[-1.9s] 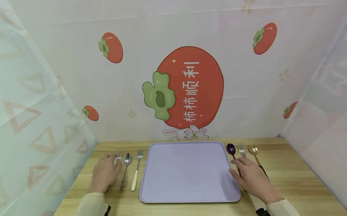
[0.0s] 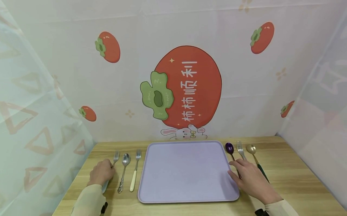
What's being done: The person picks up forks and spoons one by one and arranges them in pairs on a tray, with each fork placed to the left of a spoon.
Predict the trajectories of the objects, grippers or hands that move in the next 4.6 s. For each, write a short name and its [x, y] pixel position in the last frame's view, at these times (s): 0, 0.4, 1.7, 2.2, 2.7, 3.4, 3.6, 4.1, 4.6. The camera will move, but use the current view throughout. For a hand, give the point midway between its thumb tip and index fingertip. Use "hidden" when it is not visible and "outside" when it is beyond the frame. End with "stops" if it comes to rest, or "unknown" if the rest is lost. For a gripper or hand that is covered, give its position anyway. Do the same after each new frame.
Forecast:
fork with light blue handle: [111, 170] [111, 170] [126, 160] [134, 158] [144, 157] [153, 159] [155, 161] [155, 165] [156, 166]
left hand: [106, 172] [108, 169] [125, 158] [132, 156] [142, 155] [151, 158] [152, 161] [152, 165] [151, 166]

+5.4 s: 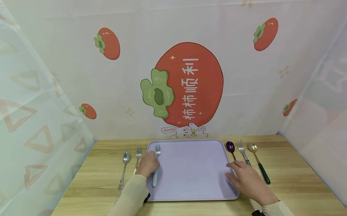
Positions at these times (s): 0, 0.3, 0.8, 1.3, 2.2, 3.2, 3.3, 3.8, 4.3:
left hand: [152, 164] [152, 164] [153, 164] [152, 164] [153, 163] [152, 161] [153, 160] [153, 155] [146, 154]

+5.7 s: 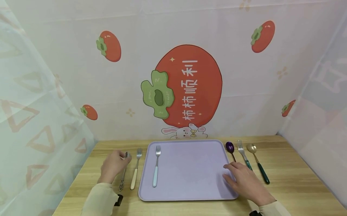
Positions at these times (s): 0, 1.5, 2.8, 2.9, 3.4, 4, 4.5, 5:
ornate silver spoon: [124, 171] [124, 171] [124, 171] [124, 171] [125, 171] [123, 168] [123, 162] [125, 159]
left hand: [124, 159] [119, 172] [120, 172] [120, 172] [120, 171] [118, 169] [118, 164] [123, 161]

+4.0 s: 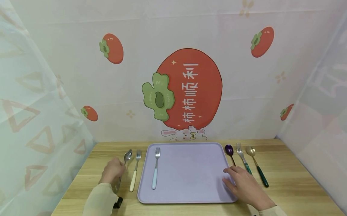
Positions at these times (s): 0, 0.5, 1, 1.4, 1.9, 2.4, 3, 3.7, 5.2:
ornate silver spoon: [123, 170] [123, 164] [125, 161] [131, 160] [140, 158] [150, 158] [159, 160] [165, 165] [166, 169]
left hand: [118, 170] [118, 165] [123, 162] [129, 159] [138, 158] [148, 158] [157, 160] [163, 165] [161, 168]

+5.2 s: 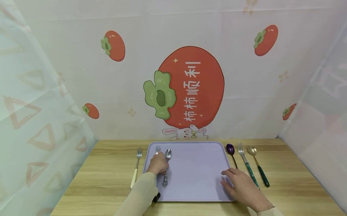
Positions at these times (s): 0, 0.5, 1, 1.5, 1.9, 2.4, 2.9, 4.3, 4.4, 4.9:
left hand: [162, 166] [163, 166] [163, 166] [163, 166] [163, 165] [160, 161] [153, 156] [134, 162] [134, 163] [133, 167]

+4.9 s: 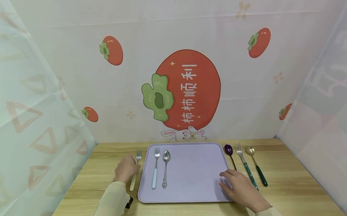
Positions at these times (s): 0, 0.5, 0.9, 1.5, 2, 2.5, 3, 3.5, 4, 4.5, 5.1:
fork with cream handle: [136, 170] [135, 171] [135, 171] [135, 171] [135, 170] [134, 170] [134, 169] [135, 167] [135, 165] [138, 161] [144, 158]
left hand: [132, 169] [131, 171] [131, 171] [130, 171] [131, 171] [130, 170] [130, 171] [130, 168] [131, 166] [134, 161] [140, 159]

